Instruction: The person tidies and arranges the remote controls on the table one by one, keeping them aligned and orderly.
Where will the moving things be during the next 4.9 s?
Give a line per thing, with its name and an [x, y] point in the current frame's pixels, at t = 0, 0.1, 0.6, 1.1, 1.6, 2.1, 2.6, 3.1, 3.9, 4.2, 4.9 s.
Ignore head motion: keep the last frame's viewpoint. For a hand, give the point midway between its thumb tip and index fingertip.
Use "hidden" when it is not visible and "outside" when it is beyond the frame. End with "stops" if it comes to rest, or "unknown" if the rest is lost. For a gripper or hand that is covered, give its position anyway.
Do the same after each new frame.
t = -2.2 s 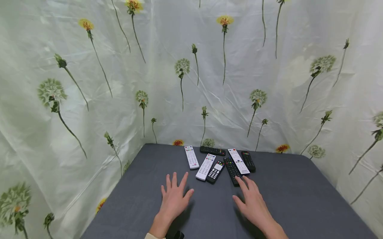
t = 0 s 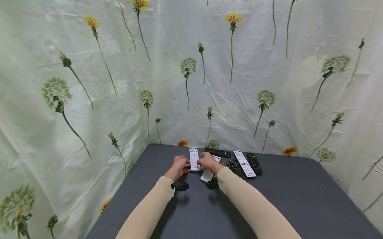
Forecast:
white remote with red logo: [194, 159] [194, 160] [192, 160] [188, 159] [179, 166] [167, 171] [162, 182] stops
left hand: [185, 160] [186, 161] [186, 162] [181, 161] [171, 168] [159, 175] [155, 181] [154, 184] [154, 184] [155, 181] [170, 166]
right hand: [196, 159] [196, 161] [193, 163] [190, 162] [181, 168] [171, 174] [166, 183] [167, 185] [166, 185] [165, 186] [172, 174]

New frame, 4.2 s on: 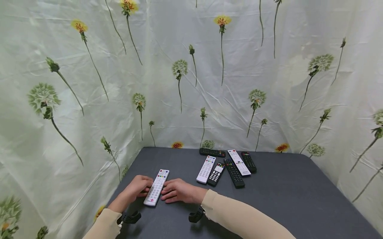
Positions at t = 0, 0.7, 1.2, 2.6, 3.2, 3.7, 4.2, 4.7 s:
white remote with colored buttons: [206, 169] [206, 169] [206, 169] [205, 168] [204, 170] [203, 170] [203, 169] [197, 173]
left hand: [150, 184] [166, 169] [183, 162] [198, 169] [197, 169] [198, 169] [197, 166] [192, 171]
right hand: [161, 188] [168, 176] [189, 163] [204, 162] [203, 164] [204, 165] [204, 166] [198, 171]

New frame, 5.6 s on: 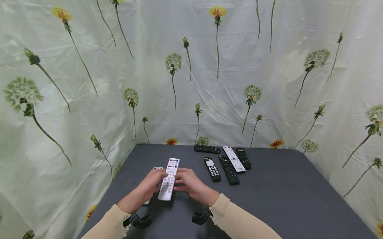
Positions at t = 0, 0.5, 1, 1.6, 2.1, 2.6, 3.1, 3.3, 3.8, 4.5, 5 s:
white remote with colored buttons: [169, 179] [158, 186] [157, 187] [158, 189] [159, 187] stops
left hand: [165, 174] [157, 180] [159, 182] [161, 184] [160, 183] [161, 182] [165, 176] [171, 173] [188, 161] [198, 162] [204, 170]
right hand: [172, 175] [164, 182] [165, 184] [167, 186] [168, 187] [168, 186] [178, 177] [184, 172] [205, 158] [213, 162] [214, 169]

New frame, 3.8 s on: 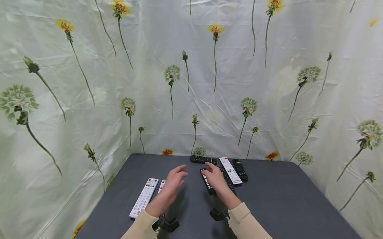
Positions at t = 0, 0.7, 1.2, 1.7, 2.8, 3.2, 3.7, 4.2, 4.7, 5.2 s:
small black remote with white buttons: [206, 182] [209, 180] [208, 182] [207, 181] [199, 182] [189, 188] [183, 192] [179, 197] stops
left hand: [184, 171] [195, 172] [201, 180] [202, 182] [193, 184] [183, 190] [176, 192] [173, 193] [171, 190] [171, 190]
right hand: [202, 168] [209, 173] [211, 180] [209, 182] [200, 182] [190, 187] [184, 190] [180, 195] stops

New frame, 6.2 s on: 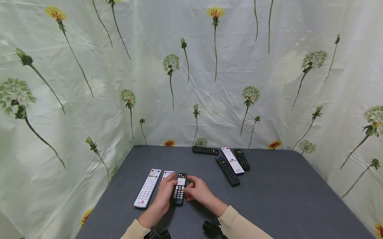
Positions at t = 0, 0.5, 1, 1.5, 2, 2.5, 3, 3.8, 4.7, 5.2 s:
rounded black remote: [205, 151] [205, 151] [205, 151] [205, 150] [207, 150] [207, 151] [206, 153] [204, 159] [203, 154] [201, 162]
left hand: [174, 178] [183, 157] [189, 146] [191, 146] [198, 148] [199, 153] [198, 156] [200, 160] [198, 156] [195, 162]
right hand: [183, 185] [196, 163] [205, 155] [205, 155] [206, 157] [206, 156] [207, 158] [206, 159] [206, 153] [204, 160]

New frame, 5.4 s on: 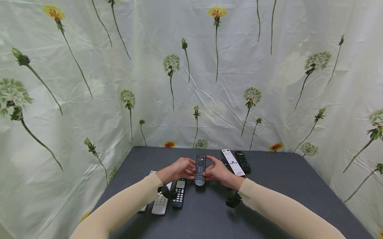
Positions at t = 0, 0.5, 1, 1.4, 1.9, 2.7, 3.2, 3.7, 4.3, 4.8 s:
rounded black remote: [200, 170] [197, 183] [197, 192] [197, 194] [195, 194] [194, 194] [197, 189] stops
left hand: [194, 166] [191, 171] [190, 176] [190, 177] [190, 178] [195, 179] [199, 172] [213, 170] [226, 175] [226, 178]
right hand: [203, 166] [201, 177] [199, 185] [199, 187] [199, 189] [200, 188] [210, 180] [228, 176] [235, 180] [235, 179]

